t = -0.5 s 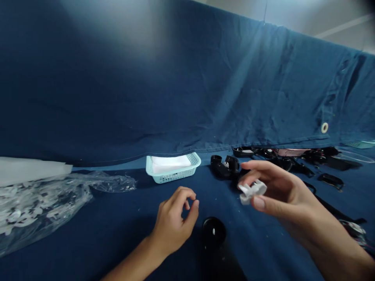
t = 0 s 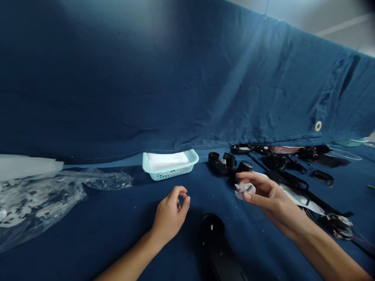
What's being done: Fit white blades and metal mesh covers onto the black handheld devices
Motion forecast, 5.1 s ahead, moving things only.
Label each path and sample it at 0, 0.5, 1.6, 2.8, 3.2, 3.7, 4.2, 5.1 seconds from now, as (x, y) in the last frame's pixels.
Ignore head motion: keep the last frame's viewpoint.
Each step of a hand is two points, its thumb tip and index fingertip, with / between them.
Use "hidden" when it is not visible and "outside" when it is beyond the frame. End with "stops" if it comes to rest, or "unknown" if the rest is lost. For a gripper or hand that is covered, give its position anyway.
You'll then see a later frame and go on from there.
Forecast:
white plastic blade rotor: (245, 190) (232, 207) (247, 203) (246, 210) (235, 212) (233, 226) (213, 214) (217, 215)
left hand: (187, 198)/(187, 194) (187, 200)/(188, 196) (188, 196)/(188, 195) (189, 198)/(190, 198) (199, 201)/(200, 198) (222, 232)/(227, 238) (209, 210)/(206, 222) (214, 214)/(213, 221)
right hand: (242, 194)/(237, 177) (228, 214)/(228, 204) (251, 199)/(237, 192) (248, 202)/(235, 191) (232, 210)/(230, 199) (233, 229)/(229, 217) (227, 236)/(220, 202) (216, 251)/(215, 217)

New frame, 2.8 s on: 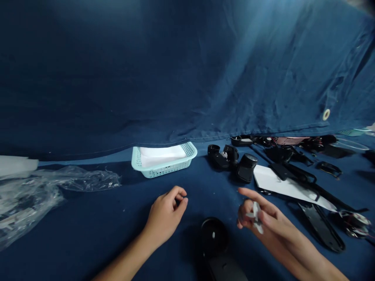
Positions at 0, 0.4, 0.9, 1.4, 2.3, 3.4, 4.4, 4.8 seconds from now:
white plastic blade rotor: (256, 217) (241, 218) (241, 238) (215, 224) (220, 226) (209, 235) (222, 252) (225, 256)
left hand: (186, 199)/(187, 198) (197, 205)/(198, 201) (228, 250)/(234, 255) (210, 219)/(206, 234) (216, 226)/(215, 234) (206, 239)/(203, 248) (217, 245)/(209, 262) (216, 251)/(211, 267)
right hand: (260, 209)/(240, 191) (239, 216)/(234, 200) (240, 242)/(234, 225) (233, 250)/(222, 206) (219, 267)/(217, 222) (238, 259)/(212, 239) (236, 248)/(226, 249) (239, 257)/(230, 258)

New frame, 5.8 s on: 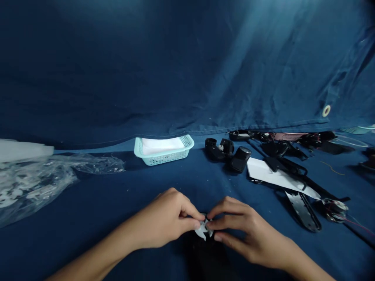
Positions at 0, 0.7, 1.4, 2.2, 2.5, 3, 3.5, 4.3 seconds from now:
white plastic blade rotor: (204, 229) (206, 232) (206, 236) (209, 237) (208, 217) (203, 202) (205, 205) (205, 208)
black handheld device with round head: (209, 254) (209, 254) (209, 254) (208, 254) (206, 243) (200, 230) (202, 230) (202, 232)
left hand: (202, 224)/(211, 231) (203, 232)/(213, 225) (196, 227)/(196, 216) (220, 276)/(216, 229) (216, 252)/(211, 209) (204, 218)/(200, 189) (200, 218)/(202, 191) (197, 221)/(202, 191)
right hand: (217, 239)/(205, 234) (220, 247)/(208, 238) (221, 253)/(206, 245) (222, 253)/(201, 230) (218, 233)/(206, 210) (218, 233)/(206, 213) (215, 228)/(206, 201) (221, 227)/(213, 212)

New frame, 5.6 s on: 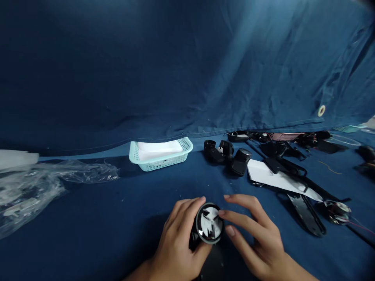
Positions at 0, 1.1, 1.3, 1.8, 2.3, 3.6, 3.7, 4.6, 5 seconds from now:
white plastic blade rotor: (210, 222) (209, 219) (209, 219) (207, 216) (206, 215) (206, 216) (207, 218) stops
black handheld device with round head: (211, 250) (209, 245) (208, 246) (207, 243) (206, 242) (207, 243) (208, 244) stops
right hand: (233, 227)/(222, 218) (228, 222)/(221, 222) (226, 224)/(217, 216) (224, 225)/(215, 210) (226, 228)/(213, 214) (238, 243)/(220, 221) (247, 244)/(233, 234) (241, 241)/(239, 246) (230, 243)/(214, 218)

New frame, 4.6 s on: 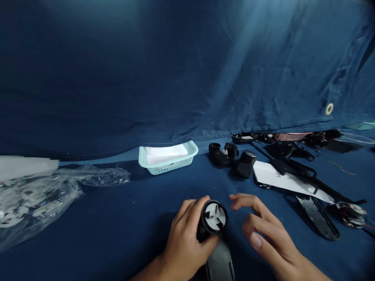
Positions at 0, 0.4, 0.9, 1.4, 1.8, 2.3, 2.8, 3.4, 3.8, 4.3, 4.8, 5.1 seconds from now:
white plastic blade rotor: (215, 216) (217, 217) (219, 220) (219, 219) (220, 221) (220, 220) (220, 220) (220, 222) (218, 222) (220, 221) (217, 218) (217, 217)
left hand: (207, 231)/(211, 201) (209, 232)/(212, 200) (209, 234)/(214, 200) (209, 236)/(215, 202) (213, 236)/(215, 201) (210, 235)/(215, 202) (211, 234)/(215, 202) (212, 237)/(215, 203) (213, 236)/(215, 203) (210, 235)/(215, 202) (213, 234)/(214, 202) (216, 235)/(213, 202)
right hand: (248, 239)/(247, 245) (238, 242)/(222, 218) (239, 252)/(221, 214) (240, 251)/(227, 229) (242, 241)/(224, 213) (248, 248)/(228, 222) (256, 244)/(241, 243) (253, 241)/(237, 228) (242, 277)/(218, 223) (249, 272)/(225, 216) outside/(222, 227) outside/(212, 226)

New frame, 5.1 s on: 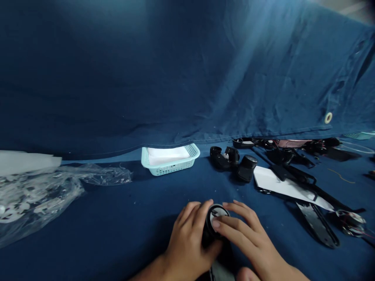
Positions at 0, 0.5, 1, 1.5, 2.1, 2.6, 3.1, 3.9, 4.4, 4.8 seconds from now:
white plastic blade rotor: (219, 219) (219, 219) (216, 215) (216, 215) (216, 217) (216, 216) (215, 216) (211, 212) (212, 214) (214, 215)
left hand: (216, 237)/(215, 204) (214, 233)/(213, 203) (215, 230)/(211, 201) (215, 230)/(211, 201) (215, 233)/(212, 203) (215, 233)/(213, 204) (216, 233)/(212, 203) (214, 229)/(209, 203) (214, 228)/(210, 203) (214, 231)/(212, 205)
right hand: outside/(214, 228) (232, 264)/(220, 211) (235, 252)/(219, 211) (229, 246)/(218, 204) (238, 230)/(223, 212) (234, 227)/(224, 215) (232, 251)/(215, 224) (219, 249)/(206, 216) (229, 239)/(215, 218) (229, 226)/(216, 204)

